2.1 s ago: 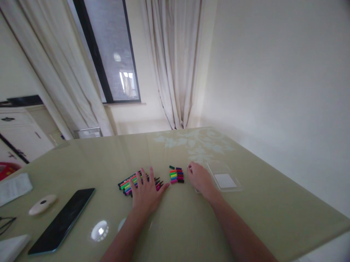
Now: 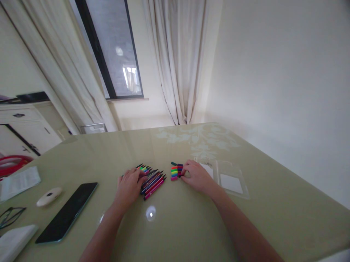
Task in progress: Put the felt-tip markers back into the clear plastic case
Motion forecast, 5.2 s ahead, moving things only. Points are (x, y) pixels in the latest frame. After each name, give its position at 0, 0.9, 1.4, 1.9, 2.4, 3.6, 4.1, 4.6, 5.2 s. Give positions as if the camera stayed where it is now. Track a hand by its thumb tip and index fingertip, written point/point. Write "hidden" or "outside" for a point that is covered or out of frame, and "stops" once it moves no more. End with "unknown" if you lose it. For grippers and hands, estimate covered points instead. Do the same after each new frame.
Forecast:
black marker: (148, 177) (162, 178) (163, 178) (183, 205) (181, 207) stops
pink marker: (155, 189) (155, 189) (155, 189) (155, 189) (156, 186) (160, 176) (166, 177) (176, 189) (180, 202)
black marker cap: (181, 175) (174, 174) hidden hidden hidden hidden hidden hidden hidden
pink marker cap: (174, 179) (174, 179) (174, 179) (174, 179) (175, 180) (174, 169) hidden hidden hidden
left hand: (143, 175)/(145, 176) (162, 177)/(167, 175) (164, 178)/(167, 175) (179, 208)/(181, 206) (160, 186)/(157, 185) (159, 176)/(161, 175) (163, 177)/(167, 177) (175, 191)/(176, 193) (140, 172)/(141, 171)
right hand: (182, 177)/(181, 176) (176, 173)/(176, 172) (176, 176)/(177, 175) (175, 176)/(173, 179) (175, 181)/(176, 181) (175, 169)/(176, 170) (174, 172)/(174, 173) (177, 170)/(176, 173) (176, 178)/(174, 176)

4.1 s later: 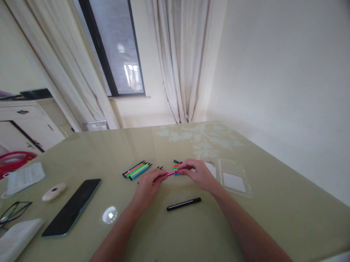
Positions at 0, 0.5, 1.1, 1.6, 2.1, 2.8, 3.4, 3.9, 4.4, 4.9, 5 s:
pink marker: (169, 175) (179, 186) (183, 200) stops
light blue marker: (141, 172) (141, 172) (141, 172) (145, 172) (161, 172) (168, 174) (180, 197) stops
yellow marker: (139, 171) (139, 171) (139, 171) (139, 171) (139, 171) (139, 171) (139, 171) (143, 170) (163, 173) (168, 173) (169, 173)
light blue marker cap: (177, 174) (177, 174) (177, 174) (176, 175) (177, 166) hidden hidden hidden hidden hidden hidden
left hand: (165, 175)/(169, 175) (177, 189)/(178, 190) (142, 169)/(143, 168) (140, 172)/(141, 172) (158, 172)/(159, 172) (165, 175)/(167, 175) (163, 176)/(163, 180) (141, 171)/(141, 172) (162, 172)/(162, 173) (165, 175)/(166, 175) (166, 176)/(167, 177)

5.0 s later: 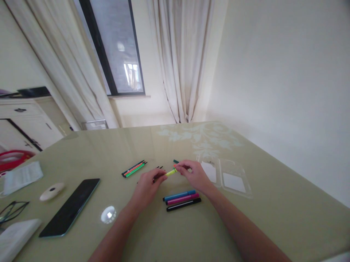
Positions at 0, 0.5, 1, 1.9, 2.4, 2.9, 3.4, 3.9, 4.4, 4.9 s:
yellow marker: (169, 173) (180, 192) stops
bright green marker: (136, 170) (136, 170) (139, 169) (166, 174) (167, 174) (177, 190) (174, 189) stops
orange marker: (134, 169) (134, 169) (134, 169) (134, 169) (134, 169) (134, 169) (136, 168) (140, 169) (162, 171) (167, 172)
orange marker cap: (176, 166) (176, 166) (176, 166) (176, 166) (176, 166) (176, 166) (176, 174) (177, 167) (177, 166) hidden
left hand: (166, 176)/(167, 177) (178, 192)/(177, 193) (137, 170)/(136, 170) (164, 175)/(166, 173) (165, 175)/(167, 174) (177, 189)/(177, 190) (134, 170)/(133, 170) (137, 170)/(137, 171) (160, 171)/(162, 173) (164, 173)/(165, 173)
right hand: (176, 166)/(174, 169) (177, 171)/(174, 168) (176, 175)/(175, 174) (176, 169)/(172, 169) (174, 170)/(173, 171) (178, 168)/(176, 165) (175, 173)/(174, 173) (176, 167)/(174, 168) stops

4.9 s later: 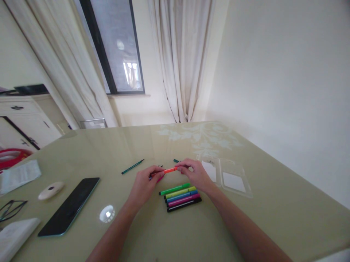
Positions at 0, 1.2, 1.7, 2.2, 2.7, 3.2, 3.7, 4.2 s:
orange marker: (168, 171) (180, 192) stops
magenta marker: hidden (158, 178) (164, 177) (168, 176) (171, 177) (175, 188) stops
dark brown marker: hidden hidden hidden hidden hidden hidden (152, 173) (160, 169)
left hand: (164, 172)/(166, 173) (160, 180)/(158, 181) (166, 177)/(165, 179) (167, 177)/(167, 180) (169, 178)/(170, 180) (164, 177)/(166, 178) (148, 173)/(148, 175) (158, 171)/(157, 172)
right hand: (177, 167)/(174, 167) (179, 170)/(179, 171) (177, 170)/(175, 171) (175, 171)/(173, 173) (177, 169)/(174, 172) (184, 168)/(183, 169) (182, 172)/(183, 172) (179, 166)/(177, 168)

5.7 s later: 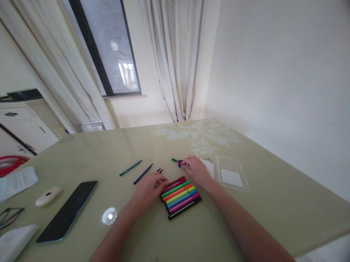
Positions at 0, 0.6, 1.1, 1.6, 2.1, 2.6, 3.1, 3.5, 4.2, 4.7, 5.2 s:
dark blue marker: hidden (153, 176) (159, 172) (167, 172) (168, 173) (167, 182) stops
red marker: (154, 178) (154, 178) hidden hidden hidden (156, 176) (161, 172) (163, 172) (167, 173) (166, 179) (166, 179)
dark green marker: (131, 168) (131, 168) (131, 168) (131, 168) (131, 168) (131, 168) (131, 168) (131, 168) (131, 168) (136, 164) (142, 163)
red marker cap: (180, 163) (180, 163) hidden hidden hidden (181, 165) (176, 165) (174, 166) hidden hidden hidden
left hand: (167, 180)/(167, 183) (151, 173)/(150, 175) (158, 172)/(159, 173) (163, 174)/(166, 174) (166, 175)/(168, 176) (154, 173)/(153, 173) (159, 172)/(160, 174) (161, 172)/(162, 174) (163, 173)/(166, 175) (146, 167)/(149, 167) (140, 166)/(140, 166)
right hand: (183, 165)/(181, 167) (182, 168)/(182, 168) (177, 166)/(175, 165) (176, 168)/(174, 168) (181, 162)/(177, 162) (183, 165)/(182, 167) (178, 166)/(176, 166) (177, 165)/(173, 166) (175, 167)/(173, 168) (180, 164)/(174, 163) (182, 169)/(172, 167)

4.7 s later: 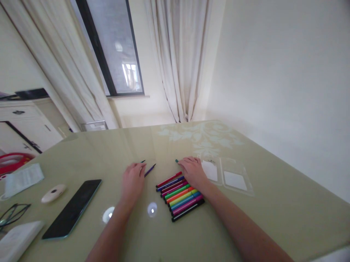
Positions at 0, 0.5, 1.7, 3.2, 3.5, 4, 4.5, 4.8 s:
dark green marker: (139, 164) (145, 163) (163, 171) (167, 178) stops
dark purple marker: (149, 171) (149, 171) hidden (151, 170) (157, 170) (169, 171) (169, 174) (167, 170)
left hand: (149, 168)/(152, 167) (143, 166)/(143, 166) (160, 171)/(162, 171) (155, 171)/(155, 171) (154, 172)/(155, 172) (165, 174)/(167, 175) (166, 175)/(169, 175) (163, 171)/(165, 171)
right hand: (182, 165)/(177, 164) (184, 170)/(174, 168) (178, 167)/(176, 169) (187, 166)/(183, 164) (182, 165)/(181, 166) (178, 168)/(175, 169) (179, 170)/(176, 171) (181, 163)/(177, 162)

